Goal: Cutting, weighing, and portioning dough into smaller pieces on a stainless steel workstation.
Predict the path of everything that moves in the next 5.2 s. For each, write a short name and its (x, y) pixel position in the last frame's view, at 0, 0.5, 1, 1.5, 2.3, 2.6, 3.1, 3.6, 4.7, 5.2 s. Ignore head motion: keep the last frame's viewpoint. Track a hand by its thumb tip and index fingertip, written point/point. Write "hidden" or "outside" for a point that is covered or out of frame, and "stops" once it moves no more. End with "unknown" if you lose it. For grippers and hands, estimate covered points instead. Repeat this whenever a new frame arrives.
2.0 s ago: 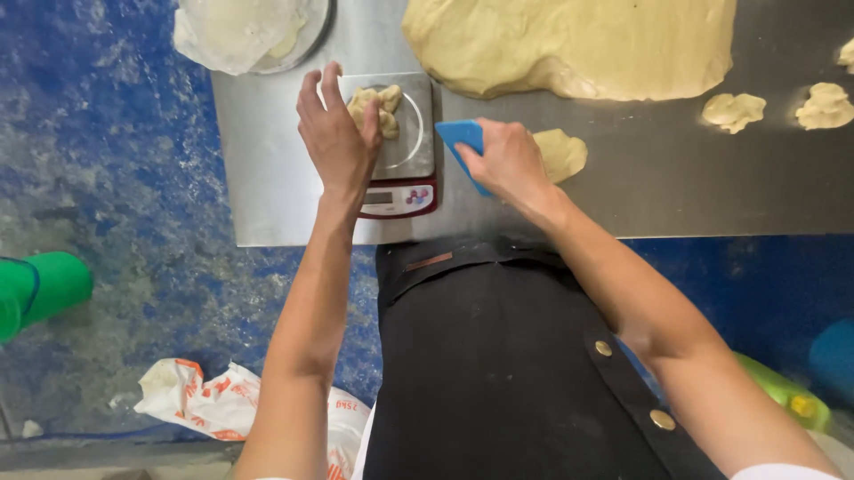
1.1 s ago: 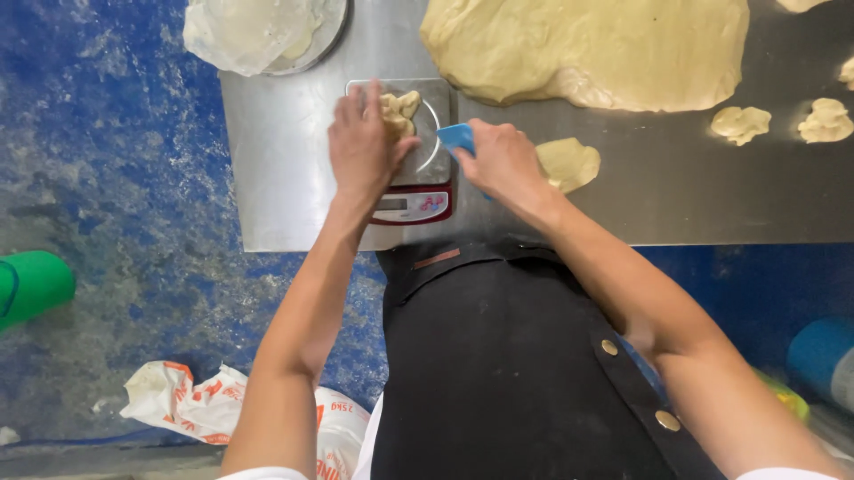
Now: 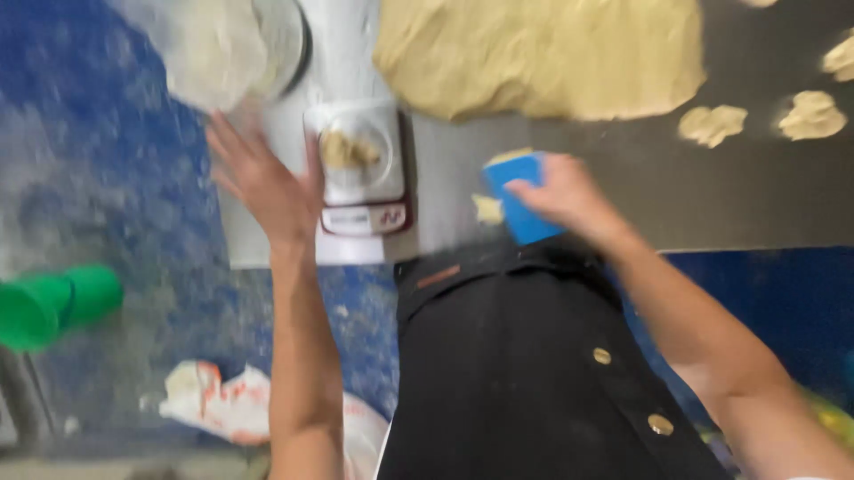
blue plastic dough scraper: (523, 195) (568, 165) (484, 167) (502, 168) (528, 169) (471, 166) (551, 215) (622, 258) (527, 200) (512, 216)
small lumpy dough portion: (350, 151) (350, 151) (350, 151) (350, 151) (350, 151) (371, 133) (381, 155) outside hidden hidden
small lumpy dough portion: hidden hidden hidden hidden hidden hidden hidden hidden (507, 214) (483, 231)
flat chunk of dough: (538, 165) (531, 160) (522, 167) (513, 175) (515, 172) (557, 181) (557, 181) (557, 181) (519, 189) (553, 185)
left hand: (306, 120)/(284, 104) (527, 153)/(517, 152) (345, 169)/(331, 164) (346, 168)/(340, 165) (508, 186)/(507, 174) (405, 145)/(363, 101) (370, 136)/(376, 135) outside (506, 212)/(497, 193) (479, 243)/(460, 215)
right hand: (513, 184)/(525, 176) (558, 151)/(578, 145) (475, 162)/(488, 151) (349, 161)/(342, 141) (525, 171)/(542, 153) (475, 178)/(487, 161) (403, 188)/(397, 173) (621, 249)/(634, 232) (525, 210)/(530, 193) (501, 215)/(504, 197)

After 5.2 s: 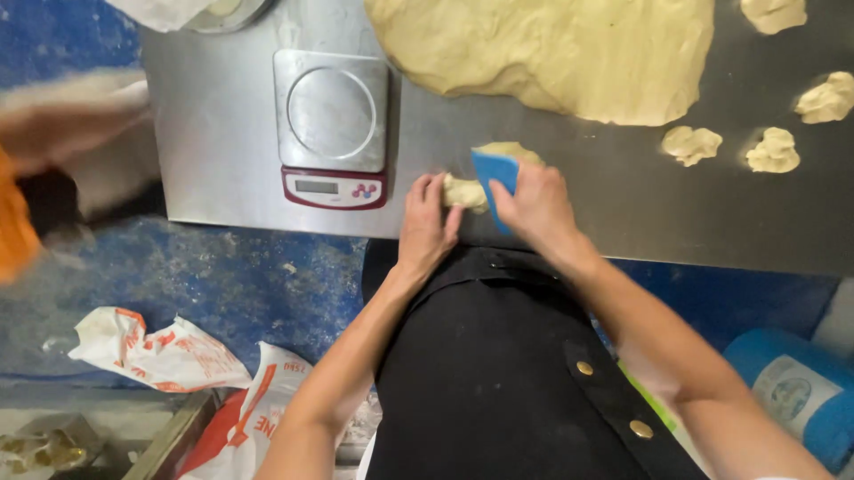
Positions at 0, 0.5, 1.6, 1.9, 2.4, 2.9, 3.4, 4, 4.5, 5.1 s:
blue plastic dough scraper: (495, 181) (509, 135) (564, 194) (555, 192) (549, 198) (542, 200) (510, 184) (556, 179) (529, 196) (498, 179)
small lumpy dough portion: (463, 193) (363, 88) (377, 92) stops
left hand: (457, 206)/(441, 173) (390, 134)/(342, 84) (501, 192)/(498, 186) (498, 189)/(496, 184) (499, 192)/(495, 184) (500, 190)/(493, 183) (489, 192)/(488, 180) (483, 164)/(485, 158) (491, 194)/(499, 180) (378, 129)/(367, 123)
right hand: (485, 178)/(489, 160) (503, 122)/(515, 116) (562, 185)/(575, 179) (553, 183)/(565, 176) (545, 190)/(556, 178) (538, 192)/(551, 180) (510, 174)/(520, 170) (550, 166)/(565, 154) (526, 189)/(539, 181) (495, 166)/(504, 149)

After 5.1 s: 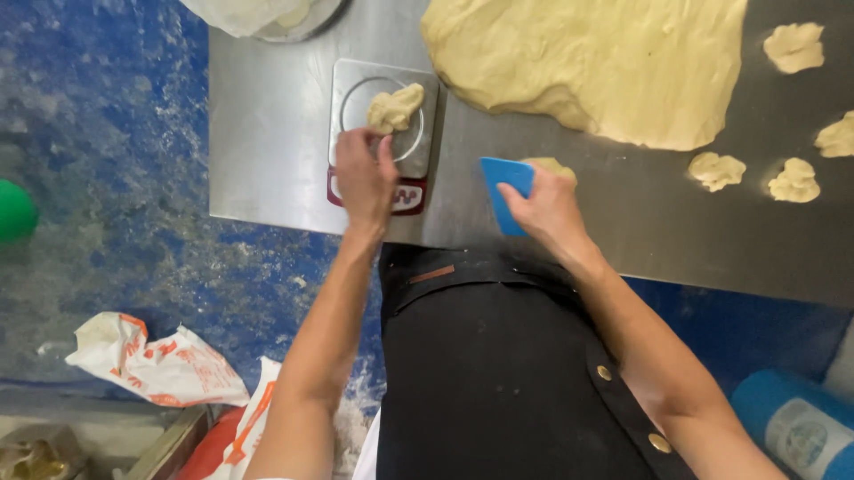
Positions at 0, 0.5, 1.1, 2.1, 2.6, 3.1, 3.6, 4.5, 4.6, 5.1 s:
blue plastic dough scraper: (507, 191) (368, 115) (542, 200) (413, 130) (483, 193) (548, 252) (617, 260) (465, 141) (473, 141) (479, 167)
small lumpy dough portion: (394, 109) (394, 109) (394, 109) (397, 83) (383, 80) (646, 136) (651, 225) stops
small lumpy dough portion: hidden hidden hidden hidden hidden hidden hidden (488, 222) (504, 227) (473, 209)
left hand: (393, 139)/(382, 133) (375, 136)/(369, 132) (505, 201)/(480, 163) (402, 104)/(393, 83) (367, 64)/(362, 69) (607, 150)/(617, 20) (450, 144)/(439, 123) (471, 212)/(461, 185) (488, 232)/(473, 182) (454, 207)/(460, 188)
right hand: (504, 178)/(513, 162) (382, 131)/(387, 116) (534, 193)/(545, 180) (432, 144)/(433, 132) (365, 124)/(367, 130) (543, 242)/(555, 220) (616, 253)/(631, 238) (477, 154)/(482, 147) (482, 158)/(487, 151) (480, 170)/(487, 169)

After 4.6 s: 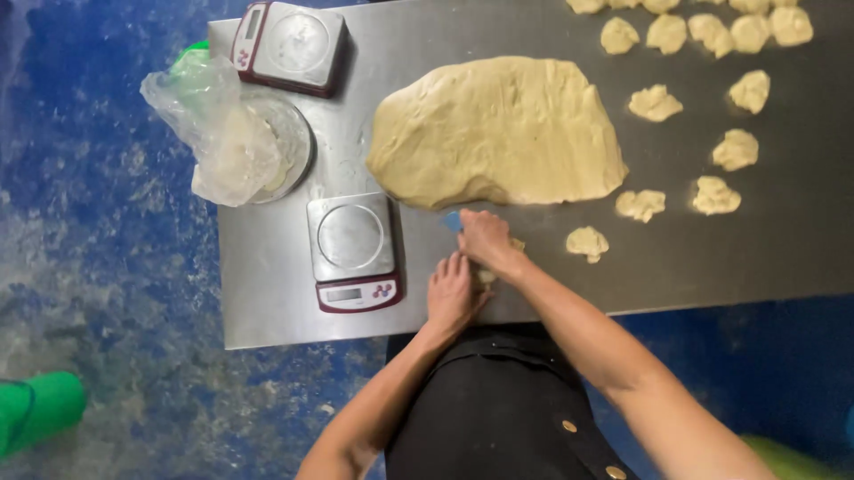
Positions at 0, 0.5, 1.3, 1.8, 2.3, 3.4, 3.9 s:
blue plastic dough scraper: (454, 221) (465, 241) (522, 219) (476, 256) (437, 218) (498, 257) (480, 236)
small lumpy dough portion: (480, 277) (459, 273) (353, 201) stops
left hand: (486, 292)/(461, 253) (452, 278)/(453, 261) (458, 253)/(444, 223) (411, 246)/(408, 244) (369, 219)/(362, 204) (470, 249)/(465, 248) (355, 219)/(331, 191)
right hand: (464, 233)/(468, 226) (466, 243)/(472, 240) (514, 210)/(528, 202) (468, 251)/(477, 240) (431, 215)/(439, 206) (492, 250)/(503, 241) (471, 231)/(489, 228)

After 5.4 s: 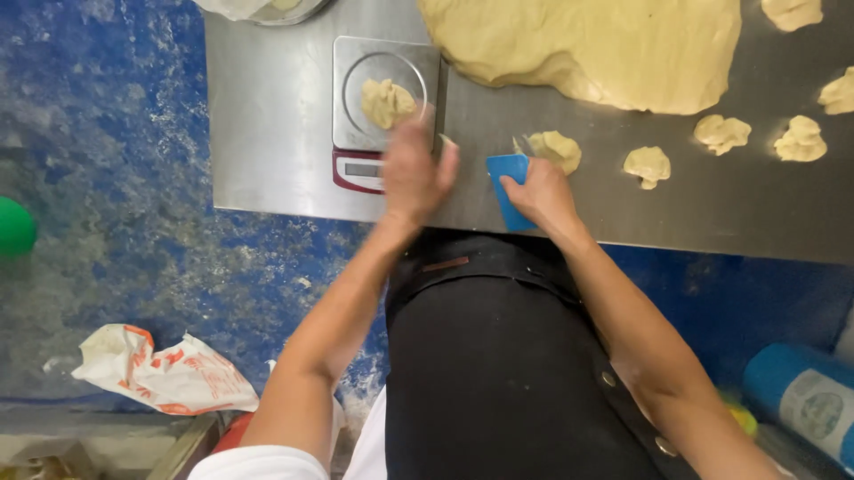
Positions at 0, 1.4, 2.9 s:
blue plastic dough scraper: (508, 187) (512, 183) outside
small lumpy dough portion: (387, 103) (387, 103) (642, 69)
left hand: (451, 144)/(426, 105) (482, 180)/(485, 167) (657, 68)/(645, 63)
right hand: (502, 177)/(514, 176) (508, 173)/(525, 174) (651, 70)/(646, 27)

